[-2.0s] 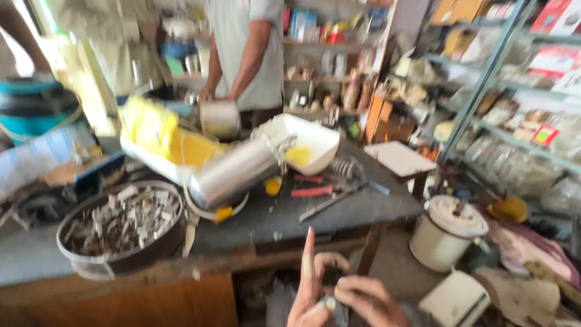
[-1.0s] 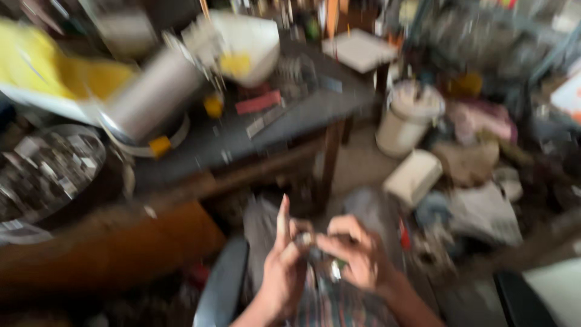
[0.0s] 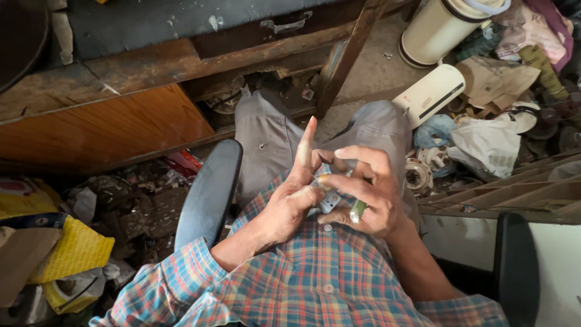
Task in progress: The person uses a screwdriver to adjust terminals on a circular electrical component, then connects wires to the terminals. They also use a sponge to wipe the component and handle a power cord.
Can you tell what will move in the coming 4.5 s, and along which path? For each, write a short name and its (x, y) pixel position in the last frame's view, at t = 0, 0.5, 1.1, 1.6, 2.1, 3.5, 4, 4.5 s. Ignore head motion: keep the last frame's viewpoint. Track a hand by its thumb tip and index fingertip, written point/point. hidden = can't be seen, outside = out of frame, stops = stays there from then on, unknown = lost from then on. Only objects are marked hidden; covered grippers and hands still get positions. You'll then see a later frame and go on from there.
steel water heater tank with round bolted flange: (267, 19) (267, 19) (267, 19) (267, 19) (267, 19) outside outside (274, 93)
blue-grey thermostat with brass stem: (328, 195) (274, 257) (322, 250) (349, 187) (381, 92) hidden hidden hidden
green tester screwdriver: (358, 210) (317, 273) (368, 254) (381, 206) hidden hidden hidden hidden
left hand: (321, 198)/(313, 121) (265, 263)/(261, 152) (316, 248)/(308, 151) (354, 202)/(334, 109) unknown
right hand: (319, 218)/(327, 174) (265, 292)/(268, 228) (311, 283)/(319, 221) (352, 203)/(357, 167) (391, 86)/(378, 63) (364, 72)/(362, 44) unknown

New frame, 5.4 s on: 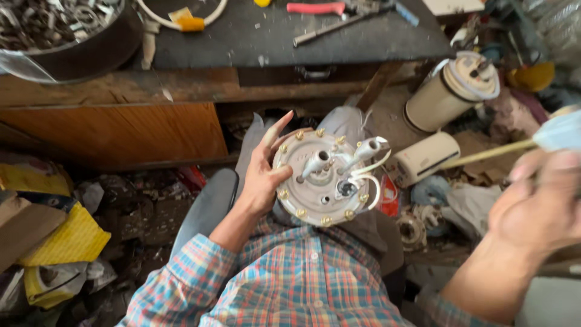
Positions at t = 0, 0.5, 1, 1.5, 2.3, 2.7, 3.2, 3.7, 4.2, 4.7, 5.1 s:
steel water heater tank with round bolted flange: (318, 182) (311, 178) (315, 178) (319, 172) (326, 164) (324, 162) (325, 159) (345, 164) (365, 155) (365, 150) (358, 154)
blue-grey thermostat with brass stem: (558, 133) (538, 133) (438, 128) (361, 160) (352, 170) (348, 170) (353, 163) (379, 175) (404, 162) (397, 157) (388, 160)
green tester screwdriver: hidden (514, 190) (487, 176) (400, 172) (408, 177) (388, 185) (387, 177) (404, 181) (437, 172) (424, 167) (418, 172)
left hand: (288, 177)/(292, 115) (281, 168)/(287, 113) (287, 167)/(293, 113) (296, 161)/(302, 111) (304, 152)/(310, 105) (304, 151)/(310, 105) (307, 147)/(312, 100) (336, 152)/(331, 102) (373, 142)/(363, 98) (368, 138)/(357, 99) (359, 139)/(350, 96)
right hand: (568, 158)/(553, 155) (536, 182)/(530, 153) (442, 154)/(447, 103) (360, 177)/(358, 139) (376, 176)/(378, 160) (351, 187)/(360, 163) (365, 174)/(362, 150) (384, 188)/(385, 158) (411, 173)/(415, 151) (401, 164)/(411, 149) (395, 170)/(401, 151)

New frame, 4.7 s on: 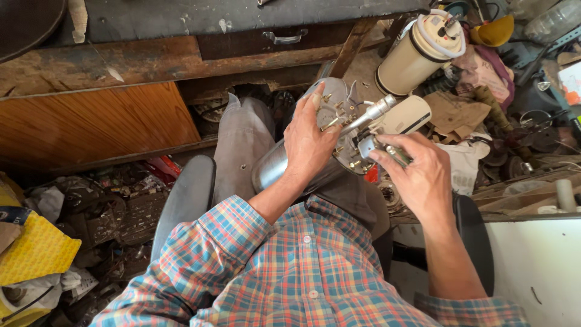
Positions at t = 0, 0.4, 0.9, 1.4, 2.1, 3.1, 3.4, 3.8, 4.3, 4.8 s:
steel water heater tank with round bolted flange: (334, 138) (327, 144) (298, 156) (283, 150) (275, 145) (294, 154) (290, 157) (293, 167) (294, 163) (296, 163)
blue-grey thermostat with brass stem: (369, 146) (358, 151) (320, 168) (286, 163) (270, 159) (298, 175) (295, 181) (302, 190) (304, 187) (307, 185)
green tester screwdriver: (398, 154) (391, 162) (358, 183) (388, 183) (331, 177) (407, 180) (489, 166) (437, 149) (380, 152) (372, 154)
left hand: (336, 126)/(319, 82) (325, 129)/(310, 79) (275, 146)/(278, 87) (247, 139)/(263, 79) (243, 131)/(262, 76) (259, 143)/(275, 82) (254, 148)/(272, 86) (256, 158)/(277, 95) (260, 155)/(279, 95) (263, 155)/(283, 95)
right hand: (373, 153)/(383, 135) (367, 161)/(372, 140) (334, 183)/(327, 155) (351, 174)/(351, 156) (319, 164)/(308, 152) (374, 161)/(379, 153) (451, 140)/(450, 141) (396, 156)/(478, 113) (358, 164)/(406, 95) (358, 169)/(389, 107)

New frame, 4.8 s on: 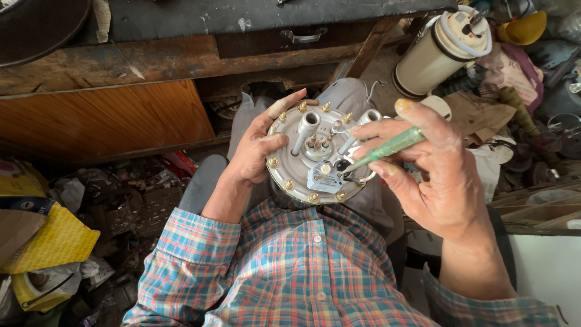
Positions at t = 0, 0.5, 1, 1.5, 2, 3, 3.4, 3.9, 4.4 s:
steel water heater tank with round bolted flange: (315, 156) (314, 154) (315, 150) (314, 149) (316, 145) (317, 143) (327, 137) (322, 135) (322, 133)
blue-grey thermostat with brass stem: (325, 177) (324, 175) (325, 172) (325, 170) (327, 167) (326, 164) (337, 159) (332, 154) (331, 153)
green tester screwdriver: (389, 148) (377, 154) (388, 138) (388, 135) (383, 130) (376, 133) (383, 132) (376, 131) (376, 126)
left hand: (285, 148)/(304, 93) (286, 145)/(304, 90) (287, 143)/(305, 87) (286, 141)/(304, 86) (288, 138)/(306, 83) (293, 133)/(308, 80) (335, 183)/(313, 72) (345, 180)/(310, 75) (343, 179)/(310, 75)
right hand: (375, 162)/(406, 106) (358, 169)/(383, 118) (370, 151)/(403, 93) (358, 146)/(396, 92) (367, 145)/(386, 87) (361, 150)/(382, 106) (365, 149)/(380, 116) (366, 145)/(378, 110) (360, 136)/(384, 102)

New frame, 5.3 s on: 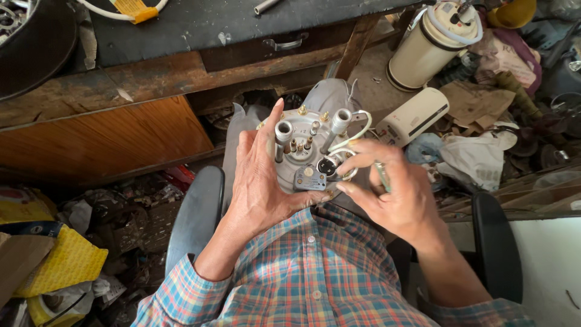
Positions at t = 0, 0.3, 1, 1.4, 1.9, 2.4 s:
steel water heater tank with round bolted flange: (304, 156) (303, 153) (316, 160) (316, 159) stops
blue-grey thermostat with brass stem: (310, 179) (304, 174) (320, 189) stops
green tester screwdriver: (382, 176) (403, 166) (367, 116) (369, 112) (358, 108) (350, 105)
left hand: (330, 204)/(277, 100) (326, 199)/(271, 97) (332, 215)/(290, 120) (334, 215)/(291, 117) stops
right hand: (346, 182)/(363, 142) (363, 167)/(384, 135) (350, 122)/(339, 123) (350, 122)/(340, 125) (335, 131)/(338, 127) (335, 128)/(339, 119)

